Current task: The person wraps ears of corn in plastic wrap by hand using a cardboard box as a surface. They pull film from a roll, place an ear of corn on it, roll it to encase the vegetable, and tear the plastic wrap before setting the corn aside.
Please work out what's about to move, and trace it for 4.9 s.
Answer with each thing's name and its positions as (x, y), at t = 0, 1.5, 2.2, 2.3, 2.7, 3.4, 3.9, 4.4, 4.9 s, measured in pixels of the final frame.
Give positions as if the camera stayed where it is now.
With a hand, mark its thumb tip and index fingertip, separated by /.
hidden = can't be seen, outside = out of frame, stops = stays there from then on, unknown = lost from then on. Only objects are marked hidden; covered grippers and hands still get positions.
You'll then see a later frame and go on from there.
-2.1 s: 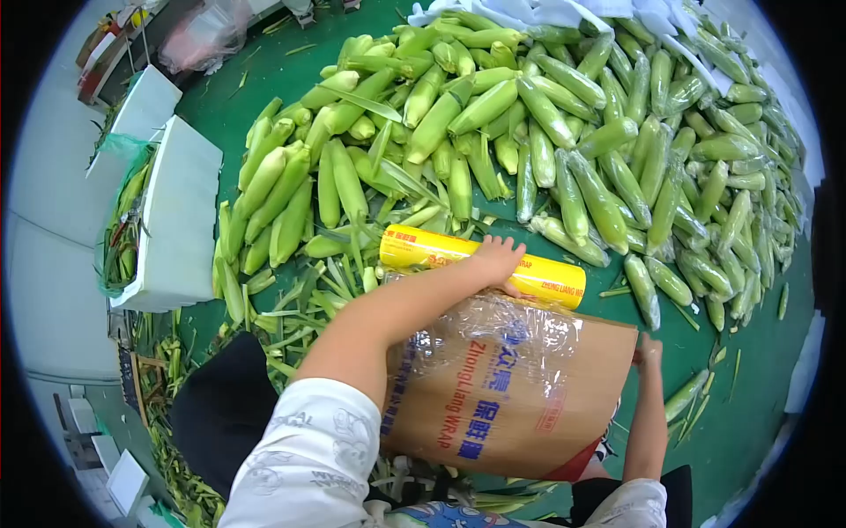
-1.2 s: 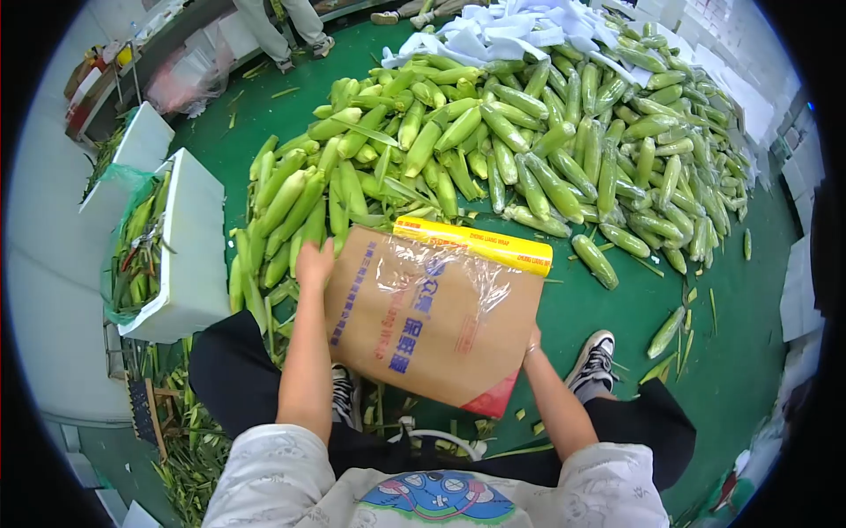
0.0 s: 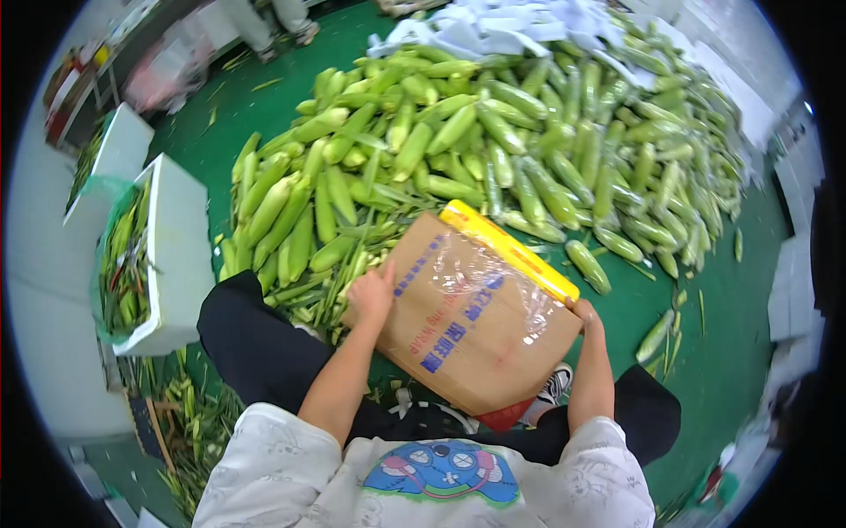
green ear of corn: hidden (510, 250) (487, 288) (488, 285) (459, 345) (481, 358) (436, 307) (583, 141) (563, 117)
green ear of corn: (412, 149) (412, 149) (412, 149) (412, 149) (412, 149) (412, 149) (412, 149) (422, 134) (524, 252)
left hand: (392, 263)/(374, 280) (485, 267)/(512, 235) (464, 316)/(459, 290) (447, 308)/(438, 291) (486, 323)/(477, 324) (485, 374)/(478, 343) (444, 273)/(441, 277) (421, 158)/(410, 139) (486, 251)/(519, 230)
right hand: (566, 295)/(561, 305) (532, 343)/(534, 333) (506, 312)/(526, 289) (501, 310)/(523, 284) (460, 373)/(485, 343) (485, 328)/(484, 304) (458, 335)/(458, 330) (556, 172)/(570, 167) (536, 354)/(539, 346)

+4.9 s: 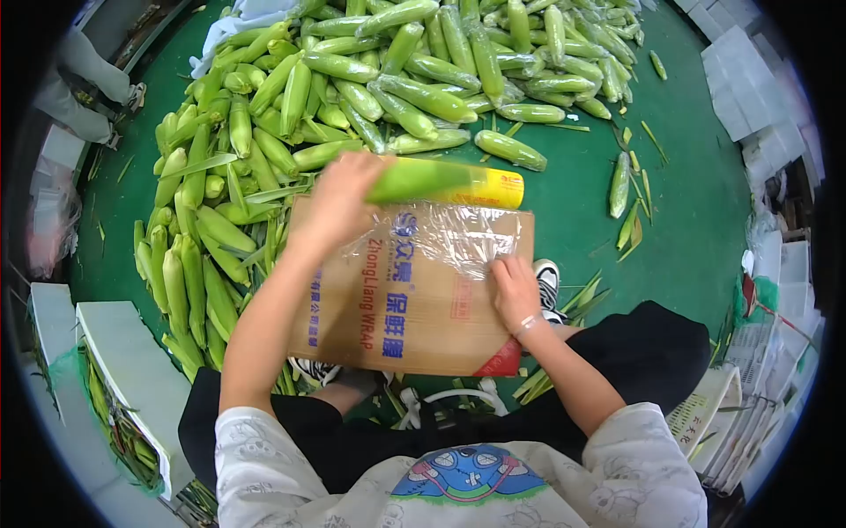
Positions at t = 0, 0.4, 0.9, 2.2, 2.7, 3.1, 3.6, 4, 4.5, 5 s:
green ear of corn: (412, 180) (433, 245) (414, 273) (379, 400) (366, 382) (366, 92) hidden hidden hidden hidden
green ear of corn: (295, 95) (295, 95) (295, 95) (295, 95) (295, 95) (295, 95) (295, 89) (450, 248) (415, 236) (398, 339)
left hand: (368, 204)/(390, 159) (403, 261)/(439, 223) (341, 273)/(328, 295) (377, 407)/(349, 416) (336, 369)/(327, 369) (344, 132)/(342, 143) (311, 103)/(302, 107) (407, 266)/(435, 224) (369, 261)/(338, 242) (410, 296)/(402, 301)
right hand: (496, 280)/(495, 271) (458, 239)/(464, 226) (436, 297)/(442, 253) (423, 327)/(412, 296) (395, 401)/(393, 390) (373, 153)/(376, 155) (493, 249)/(491, 223) (520, 296)/(520, 290) (438, 262)/(451, 218) (415, 364)/(426, 323)

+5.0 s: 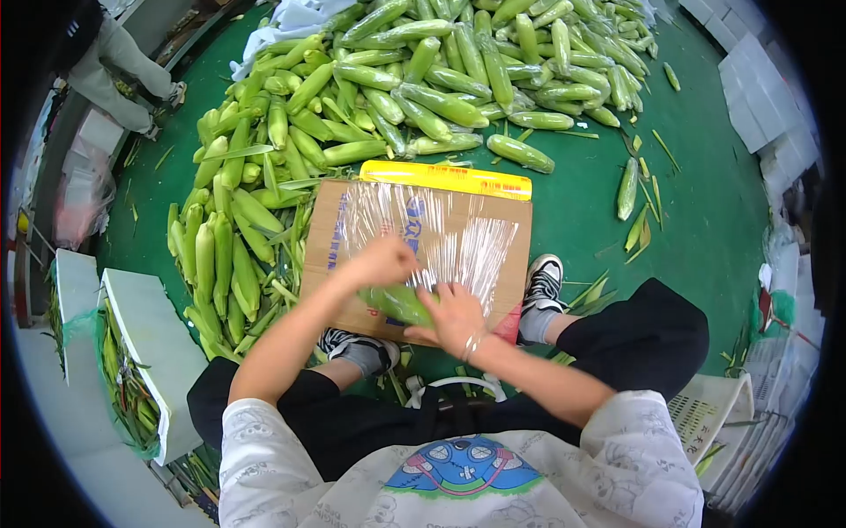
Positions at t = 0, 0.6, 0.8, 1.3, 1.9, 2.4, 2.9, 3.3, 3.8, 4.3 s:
green ear of corn: (400, 304) (451, 267) (461, 348) (379, 288) (442, 50) (447, 87) stops
green ear of corn: (354, 153) (354, 153) (354, 153) (354, 153) (362, 150) (434, 156) (454, 237) (430, 233) (428, 285) (460, 289)
left hand: (412, 260)/(405, 266) (440, 278)/(433, 239) (460, 357)/(434, 353) (365, 283)/(366, 271) (350, 157)/(348, 144) (402, 163)/(416, 127) (439, 247)/(460, 211) (355, 249)/(342, 258) (441, 258)/(430, 248) (452, 305)/(438, 281)
right hand: (413, 325)/(425, 287) (433, 239)/(425, 234) (431, 281)/(426, 248) (422, 241)/(412, 257) (457, 60)/(451, 74) (504, 273)/(510, 251) (477, 233)/(481, 218) (439, 262)/(448, 219) (462, 250)/(476, 242) (434, 258)/(424, 237)

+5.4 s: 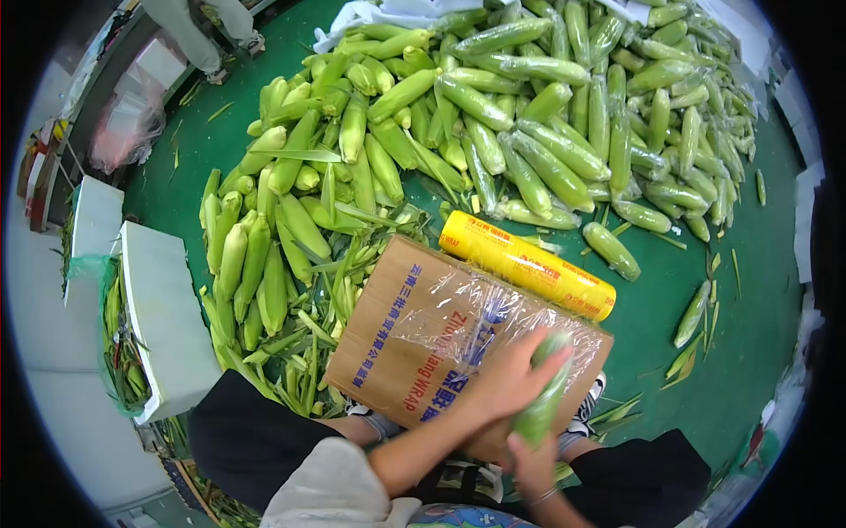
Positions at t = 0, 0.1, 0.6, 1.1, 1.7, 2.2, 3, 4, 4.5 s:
green ear of corn: (543, 387) (567, 296) (574, 106) stops
green ear of corn: (353, 128) (353, 128) (358, 121) (517, 377) (502, 356) (461, 432) (443, 507) (367, 373) (597, 64)
green ear of corn: hidden hidden hidden hidden hidden hidden hidden (340, 234) (359, 166)
left hand: (549, 339)/(537, 331) (492, 218)/(477, 210) (358, 127)/(361, 144) (462, 370)/(502, 342) (431, 346)/(418, 328) (490, 414)/(481, 407) (445, 485)/(421, 509) (353, 329)/(365, 324) (380, 190)/(359, 190)
right hand: (521, 425)/(515, 417) (554, 348)/(562, 338) (548, 395)/(569, 366) (573, 431)/(575, 432) (507, 390)/(536, 349) (478, 443)/(496, 421) (474, 409)/(492, 365) (378, 432)/(380, 421) (555, 199)/(563, 184)

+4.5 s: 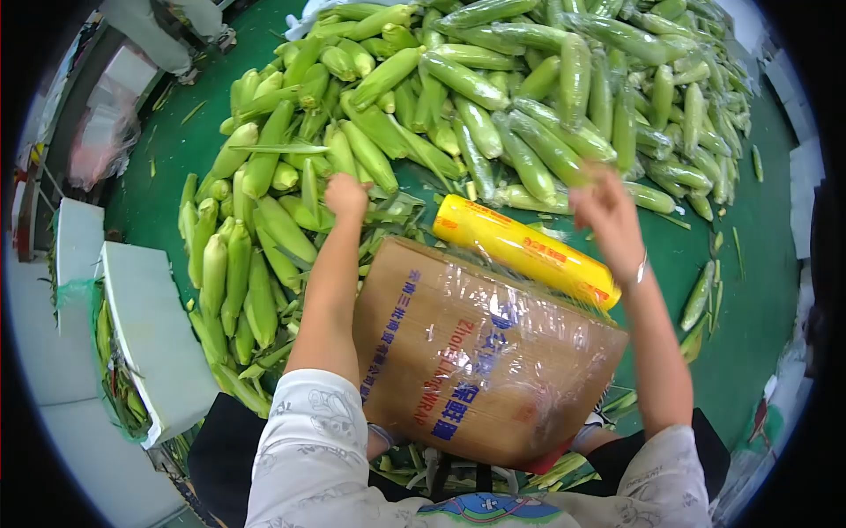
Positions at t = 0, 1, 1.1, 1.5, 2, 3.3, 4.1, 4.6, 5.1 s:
green ear of corn: (341, 158) (206, 403) (302, 392) (525, 395) (516, 374) outside (523, 173) hidden hidden
green ear of corn: (370, 156) (370, 156) (370, 156) (370, 156) (370, 156) (370, 156) (370, 156) (364, 138) (523, 383)
left hand: (366, 183)/(342, 185) (206, 422)/(193, 374) (278, 436)/(260, 379) (486, 395)/(515, 357) (418, 378)/(401, 371) outside (449, 175)/(435, 173) (355, 131)/(374, 136) (480, 381)/(530, 357)
right hand: (574, 192)/(579, 173) (547, 444)/(568, 426) (547, 443)/(561, 429) (580, 444)/(582, 440) (524, 400)/(547, 357) (487, 421)/(502, 377) (509, 221)/(515, 225) (594, 347)/(612, 325) (582, 447)/(583, 443)

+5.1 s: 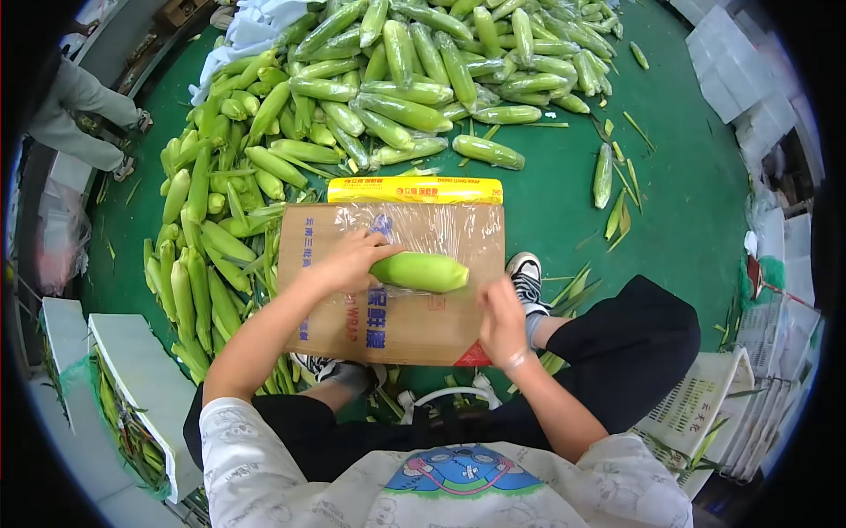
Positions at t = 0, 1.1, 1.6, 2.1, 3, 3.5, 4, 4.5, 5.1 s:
green ear of corn: (418, 272) (408, 306) (429, 336) (358, 357) (364, 33) hidden hidden hidden hidden
green ear of corn: (270, 110) (270, 110) (270, 110) (270, 110) (275, 104) (350, 192) (400, 260) (380, 285) (432, 292)
left hand: (374, 275)/(402, 240) (403, 288)/(399, 271) (418, 353)/(398, 340) (355, 362)/(354, 357) (279, 116)/(266, 118) (329, 224)/(323, 183) (370, 268)/(380, 233) (321, 297)/(311, 311) (403, 284)/(397, 245)
right hand: (485, 298)/(477, 289) (425, 262)/(439, 248) (389, 296)/(386, 263) (400, 311)/(395, 311) (380, 107)/(384, 100) (449, 291)/(453, 273) (423, 260)/(434, 239) (413, 321)/(426, 274) (422, 232)/(419, 216)

